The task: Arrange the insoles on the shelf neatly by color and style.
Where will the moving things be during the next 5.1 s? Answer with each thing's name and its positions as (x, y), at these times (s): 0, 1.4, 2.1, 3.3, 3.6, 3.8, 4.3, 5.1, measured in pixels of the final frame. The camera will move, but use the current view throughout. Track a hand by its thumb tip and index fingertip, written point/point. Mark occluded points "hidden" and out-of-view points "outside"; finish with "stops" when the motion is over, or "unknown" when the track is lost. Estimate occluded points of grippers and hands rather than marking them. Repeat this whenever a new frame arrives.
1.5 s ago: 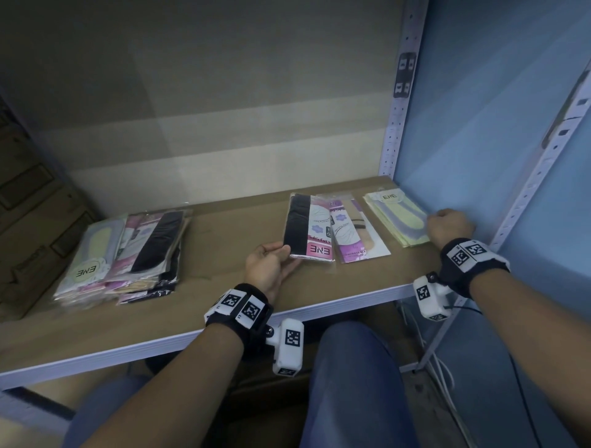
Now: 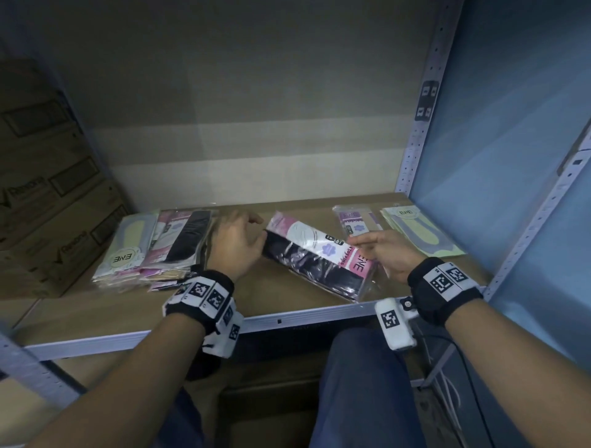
black insole pack with pink label: (319, 257) (305, 220) (318, 240) (284, 239) stops
green and grey insole pack: (129, 243) (129, 243) (129, 243) (129, 243) (129, 243) (126, 243) (125, 243) (166, 218)
black insole pack with pink label: (181, 237) (181, 237) (181, 237) (181, 237) (181, 237) (177, 237) (179, 236) (225, 219)
left hand: (260, 231)/(258, 221) (293, 249)/(286, 241) (311, 264)/(306, 255) (157, 237)/(155, 229) (113, 264)/(104, 261) (107, 272)/(96, 277) (105, 267)/(93, 270) (141, 242)/(136, 238)
right hand: (361, 252)/(348, 245) (328, 245)/(334, 232) (343, 258)/(341, 255) (238, 236)/(237, 236) (198, 242)/(201, 250) (184, 244)/(195, 259) (192, 251)/(199, 246) (246, 233)/(247, 222)

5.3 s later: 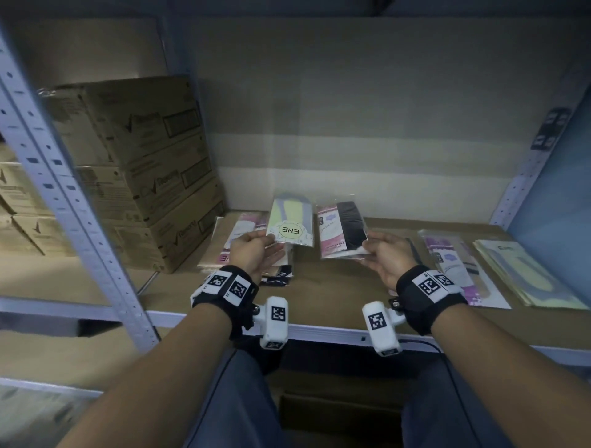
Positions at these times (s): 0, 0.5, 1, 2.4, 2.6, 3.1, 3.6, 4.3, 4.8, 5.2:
green and grey insole pack: (291, 221) (341, 232) (353, 235) (371, 239) (367, 245) (380, 288) (369, 259) (364, 235) (420, 243) (482, 256)
black insole pack with pink label: (342, 229) (398, 240) (413, 253) (402, 263) stops
left hand: (271, 241)/(269, 235) (326, 255)/(322, 248) (337, 266)/(333, 259) (361, 270)/(354, 261) (356, 263)/(342, 257) (337, 260)/(331, 254) (327, 262)/(324, 260) (353, 267)/(347, 265) (416, 263)/(407, 263) (494, 276)/(482, 273)
right hand: (364, 246)/(364, 235) (426, 264)/(425, 250) (444, 277)/(443, 263) (392, 267)/(398, 261) (409, 266)/(405, 256) (438, 268)/(417, 267) (443, 251)/(453, 248) (399, 270)/(397, 261) (458, 268)/(458, 259) (542, 284)/(534, 276)

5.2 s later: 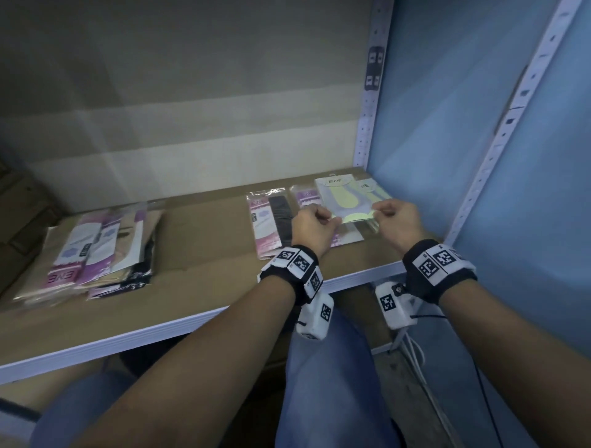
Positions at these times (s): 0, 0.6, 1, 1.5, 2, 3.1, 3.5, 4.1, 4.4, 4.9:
green and grey insole pack: (344, 198) (372, 201) (374, 203) (378, 200) stops
beige insole pack with pink label: (66, 256) (66, 256) (66, 256) (66, 256) (66, 256) (66, 256) (68, 249) (119, 224) (183, 208) (240, 206)
beige insole pack with purple label: (113, 246) (113, 246) (113, 246) (113, 246) (113, 246) (113, 246) (120, 241) (178, 207) (232, 206) (289, 201)
left hand: (338, 216)/(330, 216) (377, 218)/(372, 216) (372, 222)/(372, 218) (328, 215)/(325, 201) (203, 223)/(203, 206) (24, 293)/(15, 302) (22, 277)/(14, 276) (75, 253)/(70, 244) (149, 235)/(143, 228) (216, 234)/(207, 228)
right hand: (377, 212)/(371, 206) (411, 216)/(403, 207) (405, 226)/(397, 220) (371, 216)/(372, 203) (261, 219)/(259, 210) (127, 256)/(137, 263) (141, 248)/(141, 245) (203, 218)/(200, 211) (255, 219)/(253, 211) (315, 217)/(313, 208)

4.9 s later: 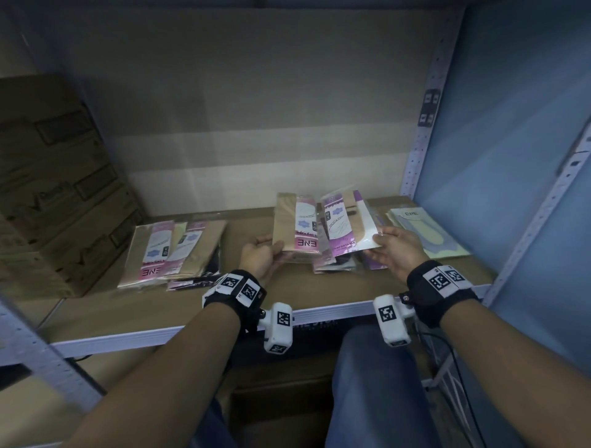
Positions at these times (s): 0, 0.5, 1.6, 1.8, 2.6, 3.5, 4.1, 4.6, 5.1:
beige insole pack with pink label: (297, 224) (312, 224) (315, 228) (316, 227) (310, 254) (287, 224) (283, 219) (272, 240) (270, 248)
beige insole pack with purple label: (349, 222) (376, 226) (368, 234) stops
left hand: (281, 245)/(273, 239) (299, 246)/(291, 239) (301, 250)/(294, 243) (303, 250)/(296, 243) (265, 228)/(260, 220) (241, 236)/(242, 233) (264, 245)/(257, 238) (259, 260)/(255, 251) (262, 269)/(258, 262)
right hand: (373, 238)/(372, 231) (404, 243)/(402, 233) (373, 238)/(375, 236) (344, 239)/(345, 244) (352, 247)/(339, 241) (344, 229)/(353, 220) (299, 248)/(302, 237) (285, 264)/(291, 249) (289, 275)/(287, 265)

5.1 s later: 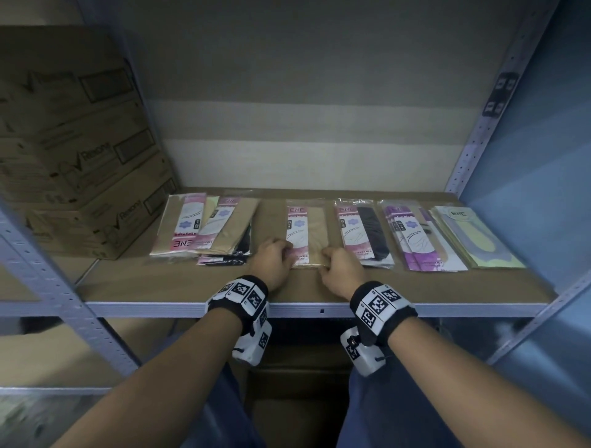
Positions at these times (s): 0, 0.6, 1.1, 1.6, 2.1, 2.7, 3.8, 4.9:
beige insole pack with pink label: (307, 235) (294, 222) (294, 222) (294, 222) (294, 222) (294, 222) (294, 222) hidden
beige insole pack with pink label: (224, 224) (224, 224) (224, 224) (220, 225) (230, 221) (306, 206) (349, 222) (295, 240)
beige insole pack with pink label: (180, 224) (180, 224) (180, 224) (179, 225) (177, 216) (252, 208) (281, 209) (247, 213)
left hand: (294, 255)/(290, 247) (220, 225)/(217, 217) (168, 242)/(158, 247) (165, 246)/(150, 251) (154, 229)/(155, 228) (231, 228)/(232, 224) (265, 228)/(262, 223) (228, 234)/(228, 231)
right hand: (324, 265)/(322, 254) (272, 247)/(274, 239) (234, 241)/(245, 245) (239, 244)/(241, 248) (259, 229)/(262, 223) (331, 230)/(332, 218) (369, 244)/(370, 233) (329, 250)/(332, 245)

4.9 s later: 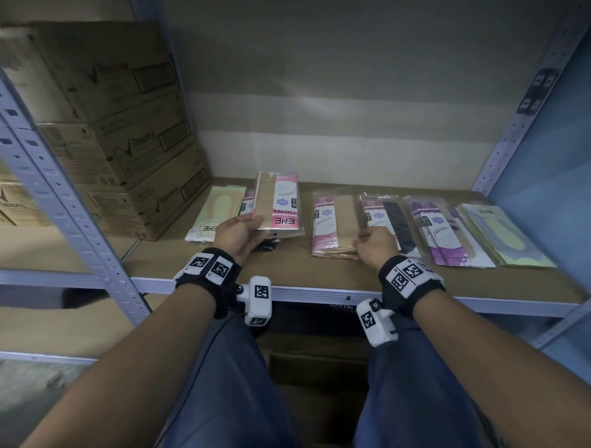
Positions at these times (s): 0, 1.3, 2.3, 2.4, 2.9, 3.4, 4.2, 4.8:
beige insole pack with pink label: (335, 224) (364, 228) (364, 228) (364, 228) (364, 228) hidden hidden hidden
beige insole pack with pink label: (278, 202) (333, 228) (314, 200) (319, 201) (337, 209) (336, 221) (324, 205) (324, 205)
yellow-green and beige insole pack: (216, 212) (216, 212) (216, 212) (216, 212) (216, 212) (216, 212) (216, 212) (200, 208)
black insole pack with pink label: (248, 205) (248, 205) (248, 205) (248, 205) (248, 205) (248, 205) (248, 205) (236, 210)
left hand: (261, 221)/(260, 218) (291, 204)/(277, 193) (286, 220)/(287, 217) (295, 224)/(296, 219) (317, 235)/(312, 226) (323, 246)/(314, 233) (236, 214)/(230, 209) (205, 237)/(189, 239)
right hand: (356, 241)/(358, 237) (379, 235)/(365, 233) (375, 224)/(373, 223) (354, 229)/(354, 228) (349, 232)/(356, 227) (356, 245)/(356, 242) (289, 222)/(293, 223) (263, 235)/(270, 238)

